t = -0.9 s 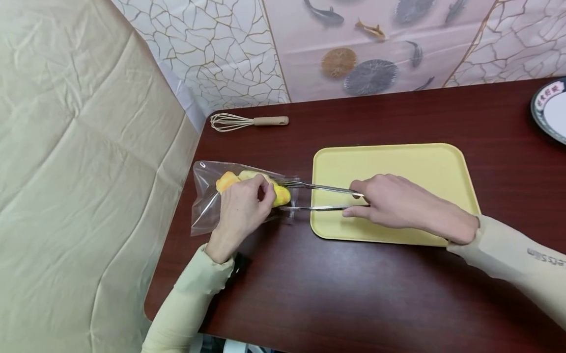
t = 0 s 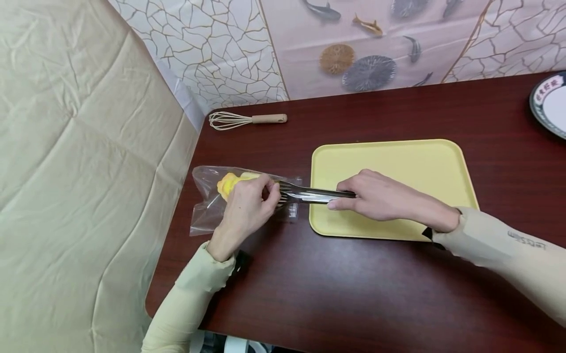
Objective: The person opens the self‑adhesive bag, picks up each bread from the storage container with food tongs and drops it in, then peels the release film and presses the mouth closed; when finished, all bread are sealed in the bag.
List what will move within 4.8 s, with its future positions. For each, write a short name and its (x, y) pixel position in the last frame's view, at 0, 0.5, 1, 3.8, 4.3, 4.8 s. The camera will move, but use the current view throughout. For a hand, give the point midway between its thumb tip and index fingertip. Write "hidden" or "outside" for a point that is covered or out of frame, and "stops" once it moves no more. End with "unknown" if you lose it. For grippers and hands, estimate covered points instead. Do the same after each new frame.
metal food tongs: (317, 195) (318, 194) (353, 199) (520, 186) (523, 198) (523, 198)
right hand: (342, 208) (342, 207) (381, 216) (514, 172) (357, 196) (288, 217)

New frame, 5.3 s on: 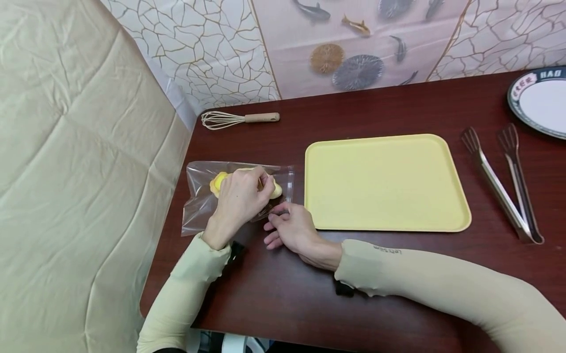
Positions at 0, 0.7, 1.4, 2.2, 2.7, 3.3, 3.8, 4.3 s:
clear self-adhesive plastic bag: (237, 196) (240, 194) (240, 195) (247, 196) (258, 195) (262, 182) (260, 171) (258, 171)
yellow croissant bread: (222, 180) (222, 180) (222, 180) (244, 190) (256, 197) (267, 194) (264, 185) (269, 190)
long pale bread roll: (263, 177) (263, 177) (263, 177) (263, 172) (257, 166) (253, 162) (246, 156) (245, 169)
golden ridged bread bun: (214, 186) (214, 186) (214, 186) (250, 210) (275, 202) (284, 184) (283, 171) (280, 177)
left hand: (272, 182) (266, 154) (281, 170) (257, 151) (235, 153) (221, 158) (214, 159) (214, 153)
right hand: (274, 215) (273, 217) (273, 220) (293, 209) (312, 185) (317, 160) (320, 132) (308, 141)

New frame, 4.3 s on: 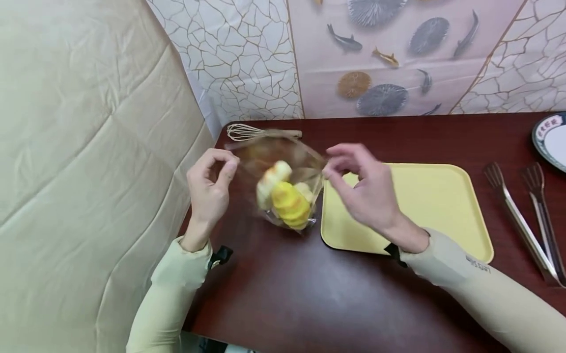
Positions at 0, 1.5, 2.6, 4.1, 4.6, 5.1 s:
clear self-adhesive plastic bag: (283, 184) (291, 182) (290, 183) (285, 199) stops
yellow croissant bread: (291, 204) (295, 202) (291, 199) (284, 214) stops
long pale bread roll: (272, 180) (280, 180) (278, 180) (274, 189) (276, 189) (280, 193)
golden ridged bread bun: (303, 192) (305, 188) (302, 187) (298, 205) stops
left hand: (243, 163) (266, 156) (261, 151) (276, 158) (276, 162) (277, 163)
right hand: (335, 160) (336, 153) (347, 154) (283, 154) stops

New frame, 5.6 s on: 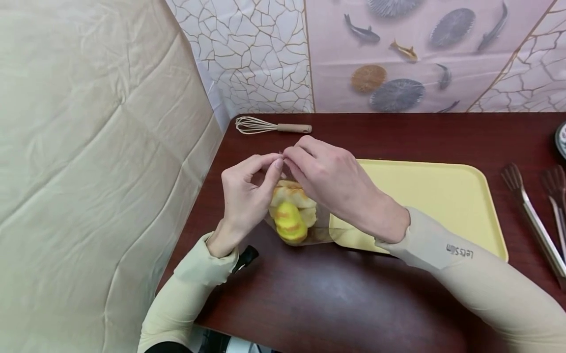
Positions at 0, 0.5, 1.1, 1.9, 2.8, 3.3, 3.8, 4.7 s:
clear self-adhesive plastic bag: (296, 206) (296, 207) (294, 205) (285, 192) (280, 186) (282, 187) (286, 186) (280, 188)
yellow croissant bread: (290, 223) (294, 225) (296, 226) (281, 216) (278, 209) (281, 207) (286, 205) (279, 205)
long pale bread roll: (292, 194) (292, 196) (291, 200) (274, 192) (269, 186) (269, 184) (273, 183) (265, 186)
golden ridged bread bun: (309, 215) (310, 214) (313, 216) (298, 206) (294, 196) (296, 194) (299, 192) (291, 193)
thin clear release film strip: hidden hidden (289, 161) (329, 145) (398, 150) (407, 157) (398, 163) (412, 190)
left hand: (288, 160) (289, 165) (283, 161) (259, 153) (245, 149) (247, 148) (254, 148) (252, 148)
right hand: (293, 160) (298, 161) (300, 154) (360, 136) (457, 143) (467, 154) (460, 168) (459, 162)

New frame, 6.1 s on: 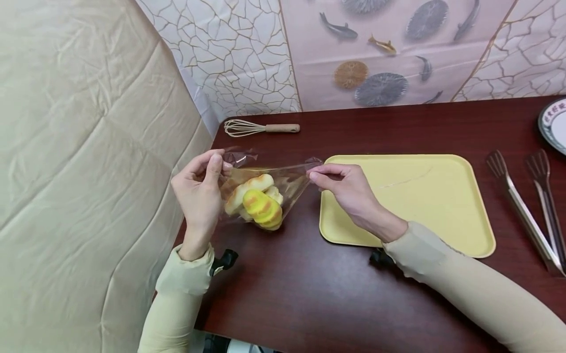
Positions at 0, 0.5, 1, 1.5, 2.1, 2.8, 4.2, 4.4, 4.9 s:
clear self-adhesive plastic bag: (261, 189) (274, 186) (276, 194) (279, 196) (279, 198) (283, 200) (283, 216) (283, 215) (282, 209)
yellow croissant bread: (263, 209) (276, 204) (278, 204) (282, 208) (281, 211) (287, 211) (282, 231) (282, 229) (288, 221)
long pale bread roll: (249, 188) (267, 181) (271, 181) (274, 183) (273, 185) (276, 187) (277, 203) (278, 202) (277, 197)
golden ridged bread bun: (275, 195) (291, 192) (294, 192) (297, 195) (297, 196) (301, 196) hidden hidden (300, 204)
left hand: (229, 152) (234, 158) (233, 164) (233, 176) (236, 175) (243, 178) (277, 211) (272, 214) (258, 214)
right hand: (314, 175) (325, 167) (326, 167) (333, 176) (336, 177) (325, 176) (299, 212) (300, 210) (315, 200)

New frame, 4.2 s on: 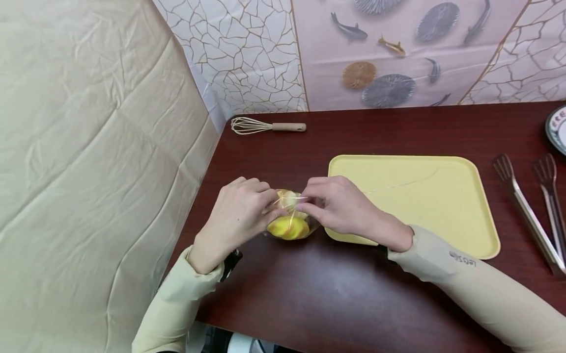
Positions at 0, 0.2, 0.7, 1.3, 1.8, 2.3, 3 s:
clear self-adhesive plastic bag: (289, 212) (289, 212) (288, 206) (282, 204) (279, 224) (281, 204) hidden
yellow croissant bread: (288, 227) (288, 225) (294, 217) (283, 215) (286, 233) (290, 204) hidden
long pale bread roll: (284, 199) (284, 199) (284, 193) (273, 193) (266, 221) (264, 209) hidden
golden ridged bread bun: hidden hidden (307, 201) (296, 199) (276, 250) (278, 231) hidden
left hand: (283, 208) (279, 210) (264, 210) (252, 205) (245, 198) (256, 167) unknown
right hand: (305, 208) (306, 206) (321, 197) (331, 193) (328, 192) (326, 171) unknown

